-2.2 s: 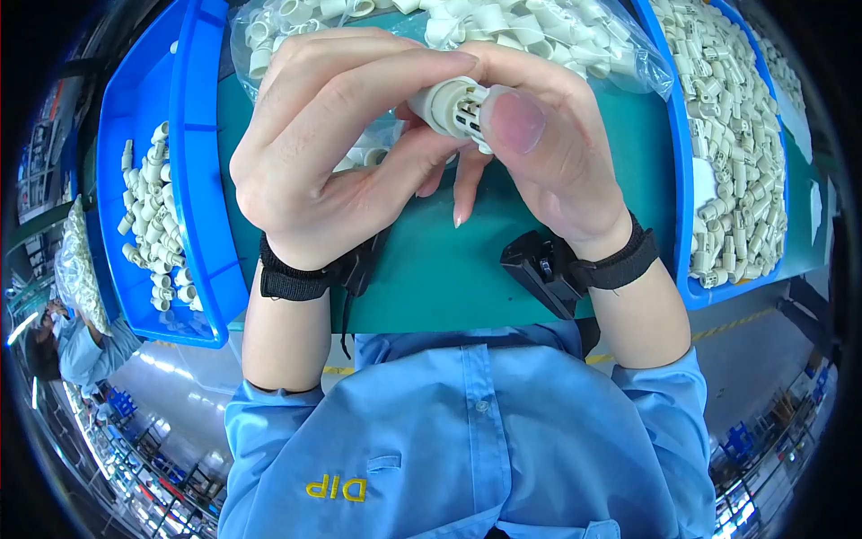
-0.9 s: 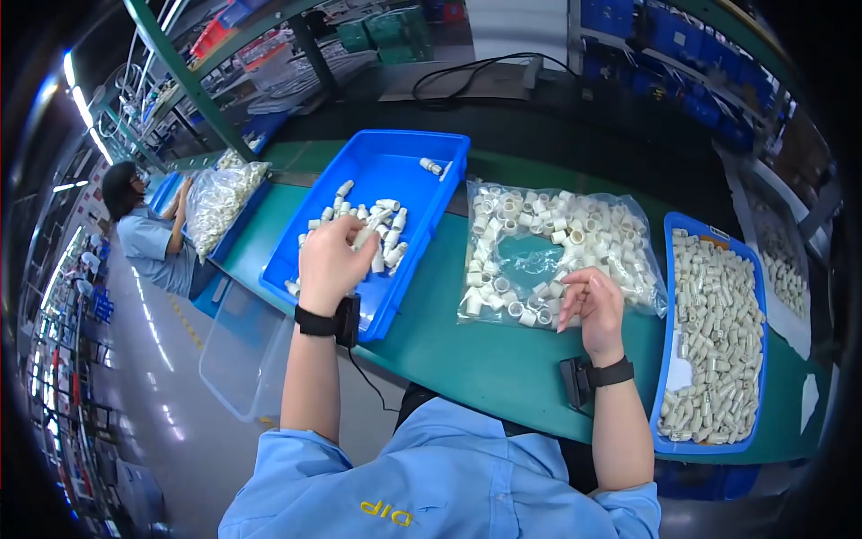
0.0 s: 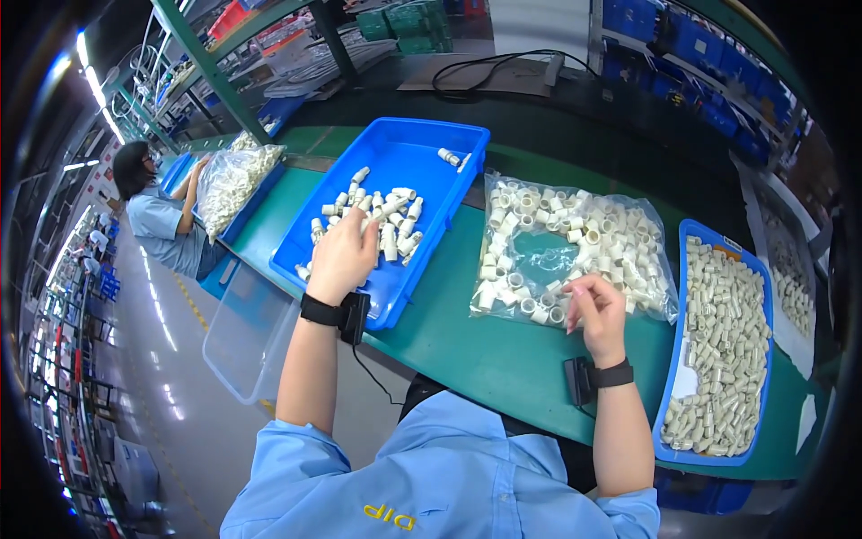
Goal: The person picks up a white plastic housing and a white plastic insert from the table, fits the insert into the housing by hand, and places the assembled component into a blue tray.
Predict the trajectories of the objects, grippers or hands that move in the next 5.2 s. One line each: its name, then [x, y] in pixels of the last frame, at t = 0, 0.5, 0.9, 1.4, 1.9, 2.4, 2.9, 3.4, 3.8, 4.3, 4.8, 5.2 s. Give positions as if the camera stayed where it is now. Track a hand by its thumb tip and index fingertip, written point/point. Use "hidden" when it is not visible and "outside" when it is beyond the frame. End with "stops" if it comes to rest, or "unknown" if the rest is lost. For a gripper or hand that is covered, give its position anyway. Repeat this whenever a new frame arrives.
white plastic housing: hidden hidden hidden hidden hidden hidden hidden [580, 238] [576, 258] [573, 267] [580, 268] [583, 269]
white plastic insert: hidden hidden hidden hidden hidden hidden [728, 341] [597, 261] [603, 281] [587, 281] stops
left hand: [373, 223]/[363, 220] [375, 208]/[367, 196] [557, 254]/[563, 243] [566, 302]/[580, 283] [567, 288]/[565, 283] [568, 256]/[572, 246] [556, 227]/[557, 228] [558, 237]/[571, 231] [567, 265]/[588, 241] [562, 268]/[595, 253] stops
right hand: [576, 285]/[566, 293] [568, 289]/[561, 296] [566, 291]/[561, 299] [567, 299]/[568, 303] [708, 365]/[718, 352] [709, 381]/[716, 364] [717, 351]/[728, 333] [587, 267]/[591, 253] [597, 284]/[612, 269] [580, 296]/[598, 275] [578, 291]/[597, 275] [581, 288]/[600, 276]

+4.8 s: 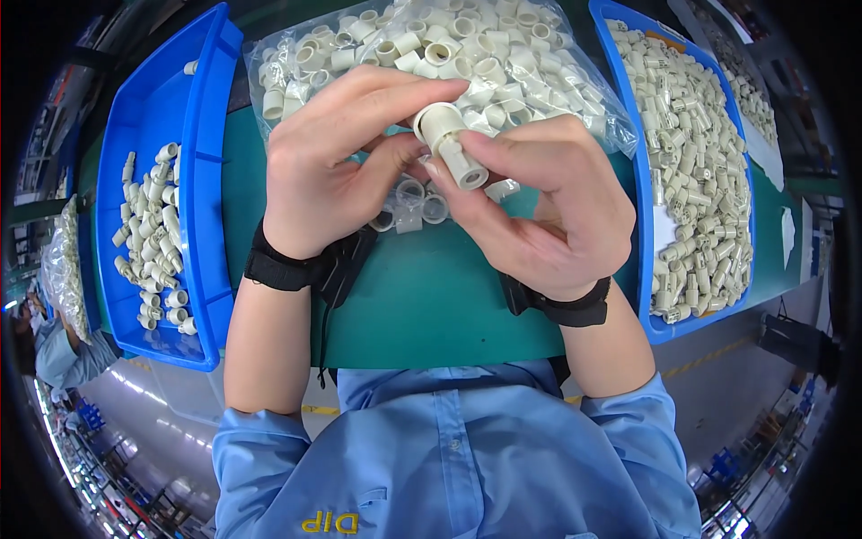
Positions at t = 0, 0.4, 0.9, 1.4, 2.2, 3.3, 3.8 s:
white plastic housing: [434, 121] [440, 120] [446, 122] [445, 135] [441, 144] [438, 141] [436, 128]
white plastic insert: [455, 151] [462, 145] [476, 131] [471, 166] [443, 147] [444, 142] [444, 128]
left hand: [399, 135]/[461, 86] [406, 132]/[450, 85] [409, 129]/[460, 93] [438, 148]/[451, 83] [447, 173]/[446, 98] [427, 144]/[456, 110] [414, 133]/[439, 106]
right hand: [446, 170]/[470, 135] [450, 162]/[481, 130] [458, 152]/[489, 130] [447, 177]/[490, 147] [499, 204]/[516, 153] [457, 156]/[418, 154] [472, 133]/[413, 149]

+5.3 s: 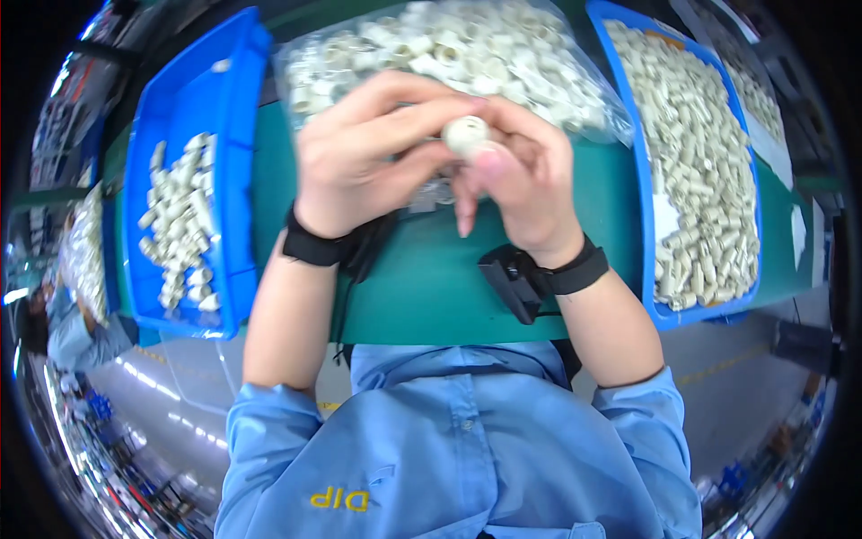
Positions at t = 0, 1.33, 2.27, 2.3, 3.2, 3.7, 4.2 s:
white plastic insert: hidden hidden [492, 157] [479, 140] [445, 147] [451, 144] [453, 147]
left hand: [446, 142]/[475, 104] [431, 143]/[449, 130] [436, 147]/[433, 102] [436, 145]/[432, 99] [429, 137]/[406, 93] [424, 139]/[405, 94] [431, 134]/[418, 74]
right hand: [468, 155]/[438, 123] [704, 204]/[703, 184] [529, 172]/[519, 125] [484, 162]/[466, 114] [449, 157]/[455, 119] [449, 155]/[461, 125] [448, 158]/[465, 123]

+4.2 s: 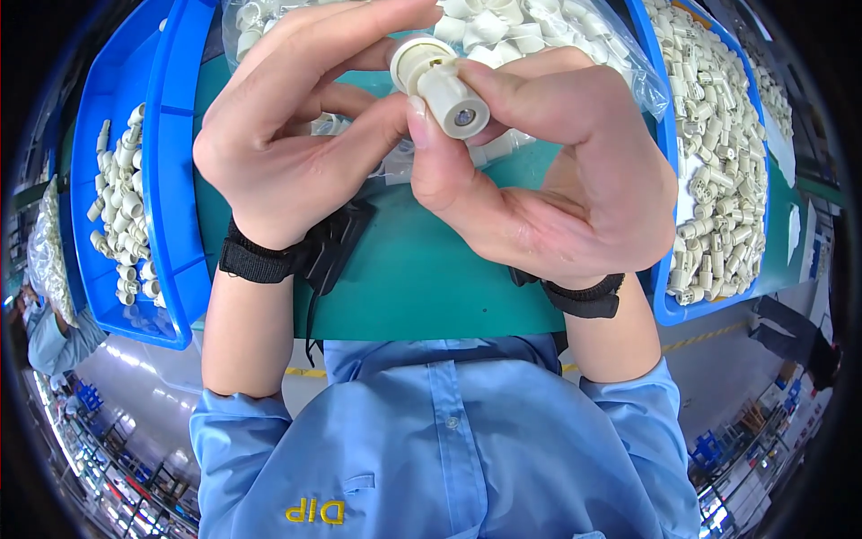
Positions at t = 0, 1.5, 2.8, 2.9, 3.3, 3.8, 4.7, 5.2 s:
white plastic housing: [422, 66] [418, 103] [211, 82] [37, 251] hidden hidden hidden hidden
white plastic insert: [450, 98] [497, 118] outside hidden hidden hidden hidden hidden
white plastic housing: hidden hidden hidden hidden hidden hidden outside [356, 60]
left hand: [414, 80]/outside [404, 142]/outside [223, 77]/[196, 8] [33, 234]/[42, 181] [55, 208]/[81, 166] [313, 30]/[310, 15] [189, 6]/outside [250, 107]/[400, 66]
right hand: [439, 114]/[475, 63] [606, 119]/[366, 104] [601, 23]/[398, 44] [597, 26]/[402, 36] [562, 32]/[418, 39] [527, 54]/[450, 81] [714, 217]/[728, 198] [691, 187]/[704, 170]

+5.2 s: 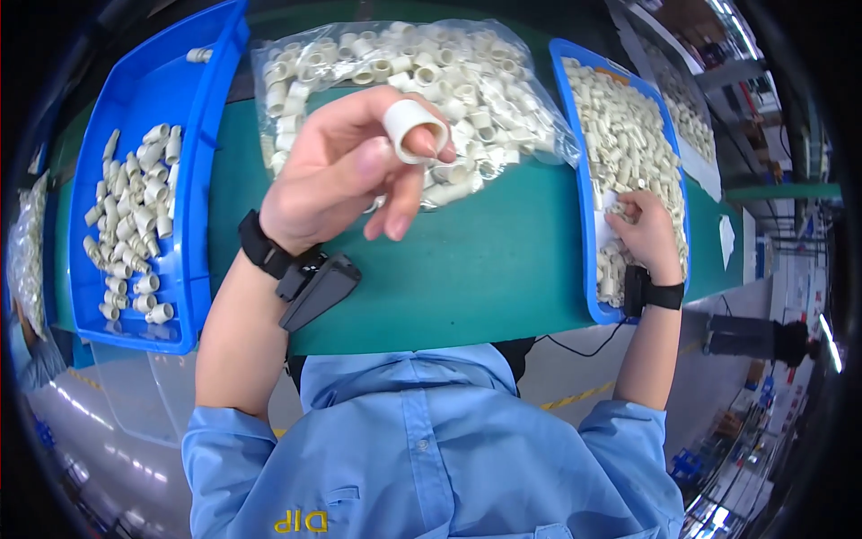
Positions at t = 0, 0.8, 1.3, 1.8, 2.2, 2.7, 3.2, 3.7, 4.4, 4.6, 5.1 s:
white plastic housing: [415, 131] [399, 110] [395, 110] [393, 106] [406, 121] [415, 129] [411, 135] [414, 146] [411, 136] [414, 141] [422, 155]
white plastic insert: hidden [463, 116] [432, 150] [432, 132] [437, 147] [438, 154] [431, 160] [439, 161] [427, 138] [425, 133] [433, 162]
left hand: [366, 140]/[428, 137] [375, 104]/[407, 133] [343, 72]/[406, 75] [399, 121]/[420, 86] [406, 134]/[430, 97] [389, 138]/[441, 104] [397, 149]/[431, 93] [391, 152]/[431, 116] [430, 163]/[434, 113] [424, 164]/[425, 112] [409, 166]/[417, 132]
right hand: [613, 217]/[623, 201] [469, 140]/[488, 104] [433, 183]/[459, 149] [436, 173]/[454, 132] [437, 176]/[459, 146] [436, 177]/[438, 151] [439, 174]/[435, 152] [446, 171]/[431, 148] [494, 155]/[464, 125] [481, 123]/[417, 157] [466, 134]/[414, 161]

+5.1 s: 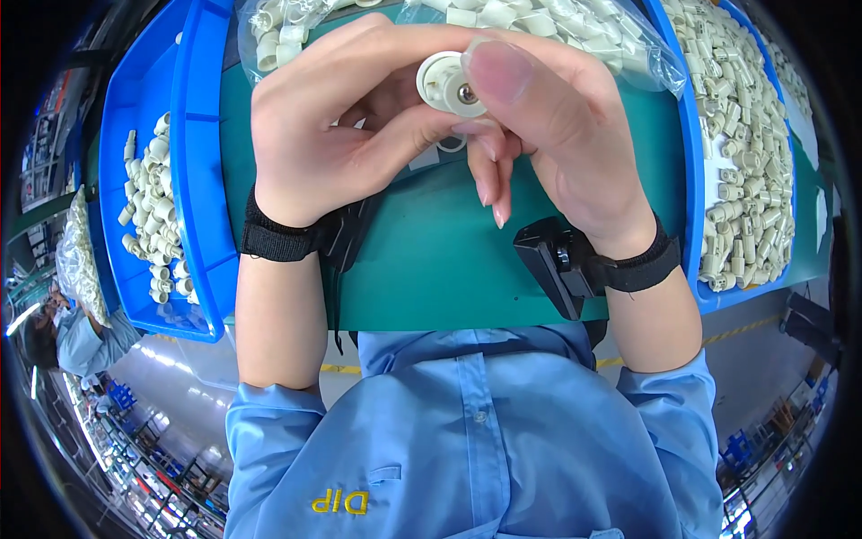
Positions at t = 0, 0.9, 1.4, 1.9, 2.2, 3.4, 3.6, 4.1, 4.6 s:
white plastic housing: [443, 81] [446, 82] [443, 81] [440, 147] hidden hidden hidden hidden hidden
white plastic insert: [462, 90] [475, 81] [488, 93] [493, 167] hidden hidden hidden hidden hidden
white plastic housing: hidden hidden hidden hidden hidden [374, 35] outside [462, 59] [416, 45]
white plastic insert: hidden hidden hidden hidden hidden hidden [725, 157] [536, 45] [464, 59]
left hand: [434, 99]/[435, 49] [462, 112]/[460, 47] [443, 108]/[443, 48] [404, 146]/[426, 79] [132, 205]/[117, 189] [375, 46]/[367, 24] [382, 25]/outside [486, 102]/[483, 36] [427, 62]/[428, 9]
right hand: [492, 37]/[435, 91] [492, 46]/[417, 100] [527, 88]/[401, 69] [477, 270]/[376, 103] [724, 211]/[731, 157] [729, 177]/[725, 162] [728, 168]/[723, 151] [576, 87]/[558, 24] [468, 130]/[460, 45]

